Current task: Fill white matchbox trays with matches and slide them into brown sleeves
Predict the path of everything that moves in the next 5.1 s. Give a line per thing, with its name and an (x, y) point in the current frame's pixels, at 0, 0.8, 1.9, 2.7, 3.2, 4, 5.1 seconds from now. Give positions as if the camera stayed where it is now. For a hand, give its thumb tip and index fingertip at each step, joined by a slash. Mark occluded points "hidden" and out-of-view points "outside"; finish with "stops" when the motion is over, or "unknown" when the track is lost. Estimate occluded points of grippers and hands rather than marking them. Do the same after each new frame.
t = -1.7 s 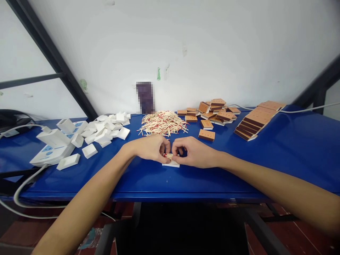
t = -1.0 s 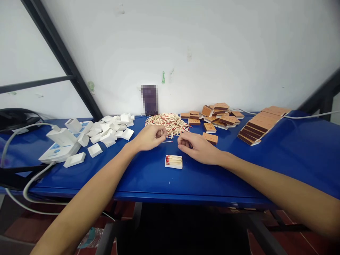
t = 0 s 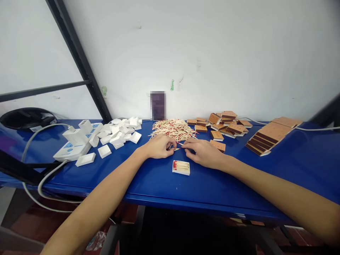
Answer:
red-tipped match: (181, 145) (183, 146) (184, 164) hidden hidden hidden hidden
left hand: (172, 151)/(175, 151) (174, 156)/(178, 157) (169, 155)/(170, 155) (179, 145)/(181, 145) (177, 155)/(175, 151) (176, 167)/(178, 161) (179, 152)/(184, 141)
right hand: (186, 150)/(181, 150) (187, 147)/(183, 145) (183, 165)/(181, 168) (180, 164)/(180, 167) (185, 173)/(181, 167) (178, 178)/(181, 158) (180, 157)/(183, 154)

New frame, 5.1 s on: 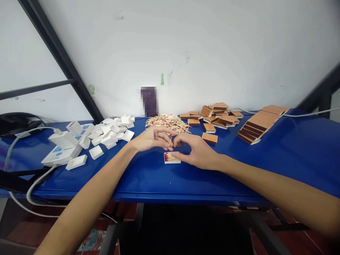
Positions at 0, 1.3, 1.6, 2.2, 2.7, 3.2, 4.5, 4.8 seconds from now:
red-tipped match: hidden hidden hidden hidden (154, 140) (155, 140) (174, 154) hidden
left hand: (171, 147)/(176, 136) (165, 143)/(163, 144) (168, 142)/(163, 146) (155, 135)/(159, 136) (150, 141)/(153, 141) (151, 142)/(152, 142) (174, 158)/(172, 157) (173, 152)/(170, 154)
right hand: (172, 153)/(175, 149) (175, 143)/(175, 145) (172, 142)/(176, 145) (178, 143)/(180, 145) (181, 143)/(180, 146) (180, 144)/(179, 145) (183, 148)/(186, 149) (181, 151)/(185, 151)

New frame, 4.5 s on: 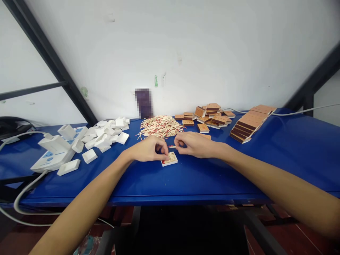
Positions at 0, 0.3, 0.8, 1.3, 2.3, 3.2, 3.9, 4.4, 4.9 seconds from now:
red-tipped match: (173, 147) (172, 148) (167, 155) hidden hidden hidden hidden hidden hidden
left hand: (169, 160)/(167, 158) (168, 153)/(165, 156) (161, 157)/(156, 159) (164, 159)/(160, 161) (162, 158)/(164, 156) (144, 134)/(147, 135) (146, 143)/(152, 140) (146, 144)/(152, 141) (147, 144)/(157, 138)
right hand: (178, 150)/(180, 150) (176, 152)/(179, 153) (172, 156)/(173, 157) (172, 167)/(168, 157) (170, 152)/(173, 155) (167, 166)/(160, 163) (167, 158)/(165, 157) (171, 144)/(169, 147) (170, 146)/(167, 148)

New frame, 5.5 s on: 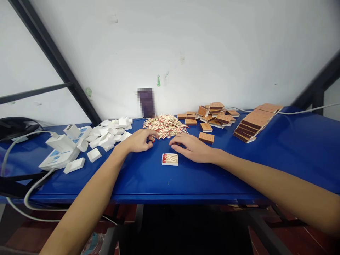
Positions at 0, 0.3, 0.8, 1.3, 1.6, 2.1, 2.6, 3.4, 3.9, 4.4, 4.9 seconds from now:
left hand: (150, 143)/(158, 139) (149, 143)/(155, 140) (149, 143)/(150, 144) (149, 140)/(148, 141) (154, 146)/(152, 144) (160, 147)/(157, 147) (156, 148)/(150, 146) (148, 138)/(150, 137) (156, 145)/(156, 146) (160, 135)/(167, 134) (159, 134)/(167, 132)
right hand: (173, 146)/(170, 148) (172, 146)/(170, 149) (172, 147)/(169, 148) (172, 147)/(169, 148) (172, 148)/(167, 150) (172, 146)/(166, 146) (171, 148)/(162, 145) (172, 148)/(172, 149) (172, 149)/(170, 150) (172, 148)/(172, 150) (173, 146)/(174, 148)

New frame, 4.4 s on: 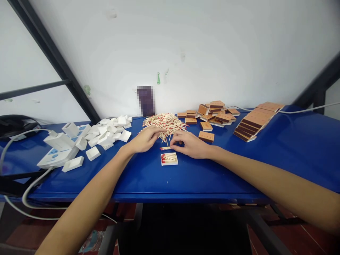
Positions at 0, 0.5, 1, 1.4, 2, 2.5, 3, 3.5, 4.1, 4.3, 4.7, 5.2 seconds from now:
left hand: (159, 134)/(166, 132) (158, 132)/(167, 131) (158, 134)/(160, 135) (157, 135)/(155, 139) (168, 143)/(170, 142) (159, 140)/(163, 141) (157, 148)/(161, 146) (163, 148)/(163, 147) (162, 147)/(162, 148) (162, 147)/(162, 148) (167, 147)/(162, 148) (169, 148)/(163, 147)
right hand: (171, 147)/(171, 149) (172, 145)/(174, 147) (170, 145)/(172, 147) (170, 145)/(170, 148) (179, 147)/(175, 147) (179, 147)/(181, 148) (178, 146)/(180, 148) (176, 146)/(179, 148) (177, 146)/(180, 147) (177, 145)/(180, 146) (178, 144)/(180, 145) (178, 140)/(180, 142)

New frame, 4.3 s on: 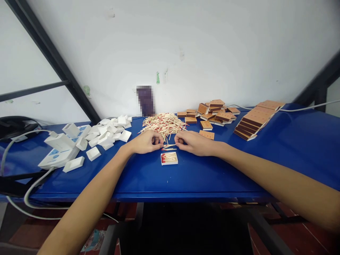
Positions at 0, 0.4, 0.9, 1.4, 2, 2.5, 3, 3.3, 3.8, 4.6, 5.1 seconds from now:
small bunch of matches: (169, 147) (169, 147) (169, 147) (168, 148) (168, 146) (169, 145) (168, 148) (168, 155) hidden hidden hidden
left hand: (162, 147)/(162, 147) (167, 146)/(162, 147) (169, 148)/(163, 147) (168, 152)/(164, 150) (164, 148)/(160, 151) (163, 149)/(160, 150) (162, 154)/(158, 153) (165, 154)/(165, 151) (163, 156)/(154, 158) (167, 157)/(158, 159) (166, 153)/(159, 158)
right hand: (177, 145)/(180, 146) (178, 143)/(180, 144) (178, 140)/(180, 141) (173, 148)/(176, 150) (172, 148)/(172, 149) (173, 147)/(174, 148) (174, 151)/(175, 151) (175, 158)/(177, 159) (173, 152)/(174, 156) (171, 156)/(169, 156) (170, 158)/(173, 162)

